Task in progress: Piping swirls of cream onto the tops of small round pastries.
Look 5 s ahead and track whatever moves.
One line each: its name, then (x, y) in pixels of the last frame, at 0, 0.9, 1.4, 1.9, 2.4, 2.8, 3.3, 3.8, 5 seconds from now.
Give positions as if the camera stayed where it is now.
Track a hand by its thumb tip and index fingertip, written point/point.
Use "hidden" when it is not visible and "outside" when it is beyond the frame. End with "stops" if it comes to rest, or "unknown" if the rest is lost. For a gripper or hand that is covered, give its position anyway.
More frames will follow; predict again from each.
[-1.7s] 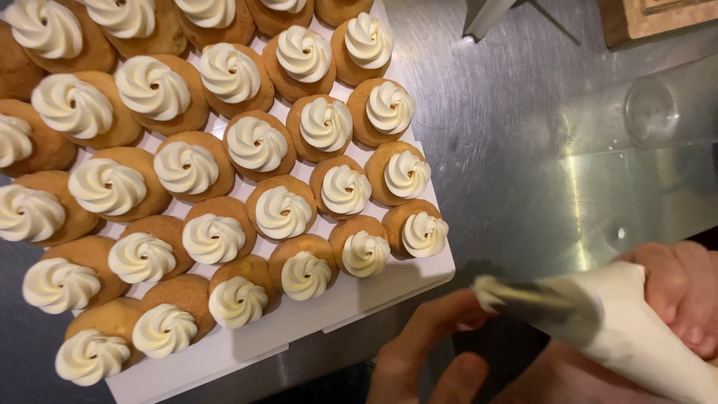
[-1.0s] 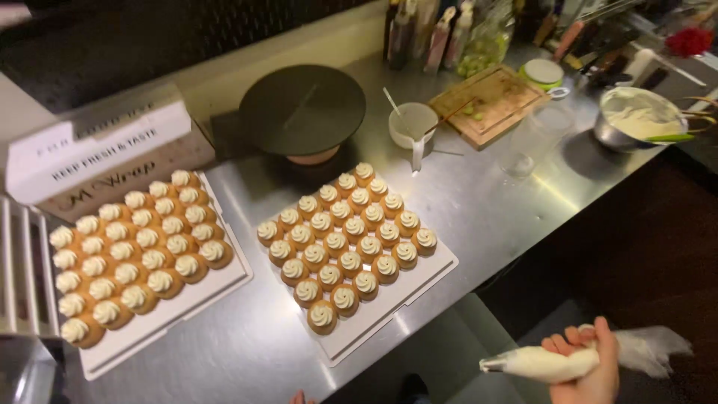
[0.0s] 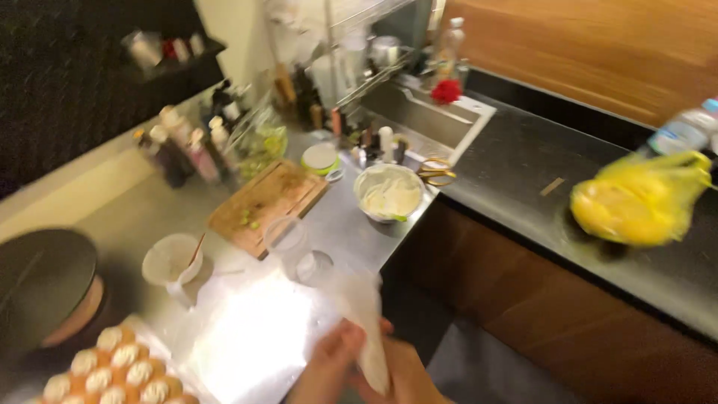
clear plastic piping bag with cream: (365, 331) (302, 162) (289, 136) (282, 143) (292, 157) (303, 165) (288, 167) (291, 169) (299, 205)
left hand: (355, 329)/(376, 322) (211, 202)/(213, 194) unknown

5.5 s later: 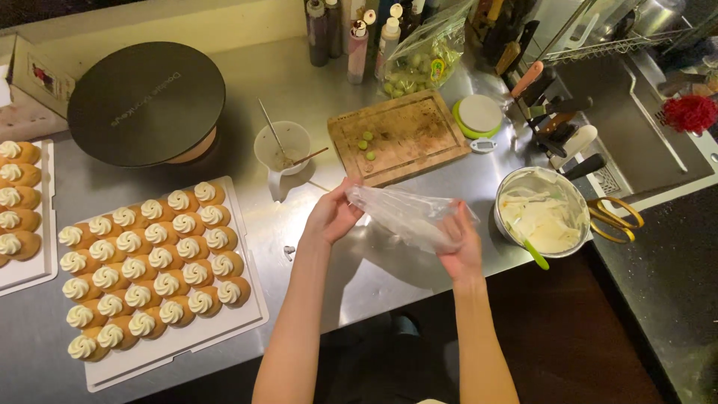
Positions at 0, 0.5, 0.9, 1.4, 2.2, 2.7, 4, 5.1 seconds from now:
clear plastic piping bag with cream: (406, 218) (402, 211) (386, 215) (366, 222) (333, 223) stops
green spatula: (535, 254) (535, 254) (535, 254) (535, 254) (595, 216) (587, 237) (536, 208) (531, 247)
steel mixing bowl: (542, 212) (542, 212) (542, 212) (542, 212) (618, 205) (649, 189) (588, 217) (520, 220)
left hand: (344, 182)/(355, 179) (349, 205)/(348, 196) (329, 203)/(343, 206) (319, 210)/(333, 207) (529, 231)/(512, 211) (546, 232)/(527, 213) (488, 226)/(493, 202) (448, 245)/(437, 232)
right hand: (466, 207)/(454, 207) (483, 199)/(459, 205) (459, 209)/(444, 196) (414, 218)/(401, 221) (612, 222)/(621, 216) (602, 248)/(608, 248) (563, 212)/(550, 204) (551, 255)/(533, 260)

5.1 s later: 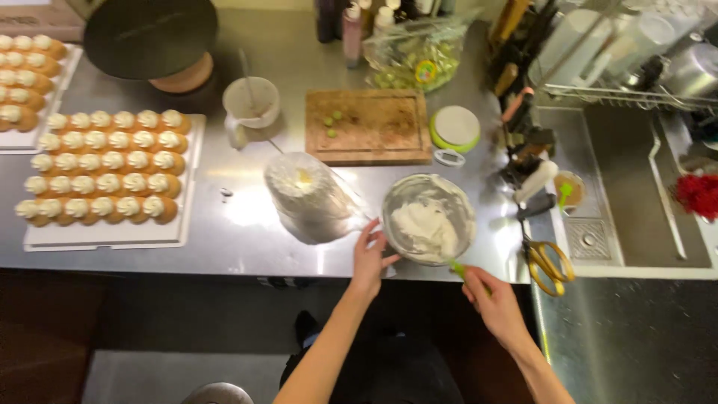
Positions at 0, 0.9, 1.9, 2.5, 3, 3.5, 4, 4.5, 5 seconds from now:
clear plastic piping bag with cream: (303, 189) (303, 189) (303, 189) (303, 189) (290, 188) (286, 181) stops
green spatula: (451, 264) (391, 214) (449, 247) (402, 242) (314, 191) (435, 250) (447, 181) (447, 182) (413, 259)
steel mixing bowl: (429, 219) (385, 215) (435, 211) (415, 229) (415, 229) (415, 229) (419, 213) stops
left hand: (381, 233)/(380, 219) (238, 185)/(244, 187) (399, 223)/(394, 203) (331, 231)/(351, 231) (227, 188)/(240, 185) (286, 254)/(297, 257) (370, 221)/(364, 204) (370, 213)/(370, 191) (373, 222)/(372, 202)
right hand: (464, 278)/(449, 278) (380, 241)/(387, 228) (479, 255)/(477, 248) (415, 259)/(412, 249) (311, 221)/(309, 203) (429, 261)/(438, 253) (463, 191)/(448, 172) (464, 188)/(446, 171) (426, 269)/(424, 265)

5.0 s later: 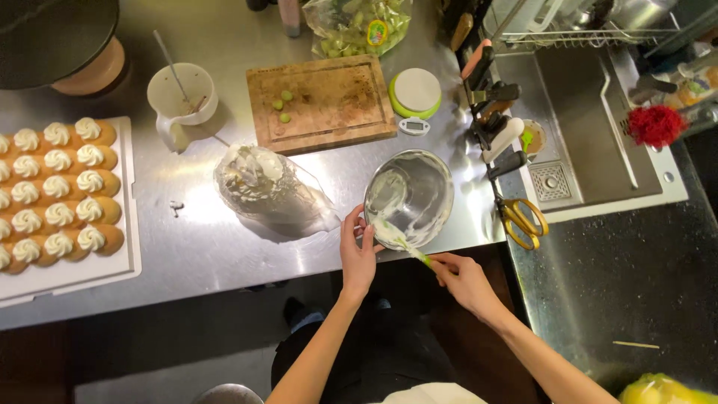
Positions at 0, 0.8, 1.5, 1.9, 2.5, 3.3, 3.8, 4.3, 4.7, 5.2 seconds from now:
clear plastic piping bag with cream: (261, 186) (261, 186) (261, 186) (261, 186) (261, 186) (261, 186) (232, 203) (220, 199) stops
green spatula: (411, 249) (440, 274) (465, 227) (453, 217) (365, 209) (223, 233) (244, 243) (232, 226) (360, 264) (383, 181)
steel mixing bowl: (408, 200) (399, 198) (403, 201) (403, 196) (359, 217) (359, 217) (359, 217) (359, 217) (359, 217) (368, 205)
left hand: (374, 229)/(367, 207) (365, 228)/(355, 208) (366, 225)/(359, 207) (376, 224)/(367, 201) (328, 239)/(332, 228) (158, 288)/(177, 273) (179, 247)/(197, 241) (175, 238)/(187, 233) (289, 285)/(305, 287) (326, 233)/(317, 214)
right hand: (433, 265)/(428, 259) (483, 306)/(474, 286) (499, 250)/(502, 241) (488, 226)/(486, 220) (388, 257)/(387, 242) (230, 263)/(237, 250) (240, 267)/(247, 255) (237, 251)/(246, 240) (367, 311)/(371, 299) (405, 174)/(403, 173)

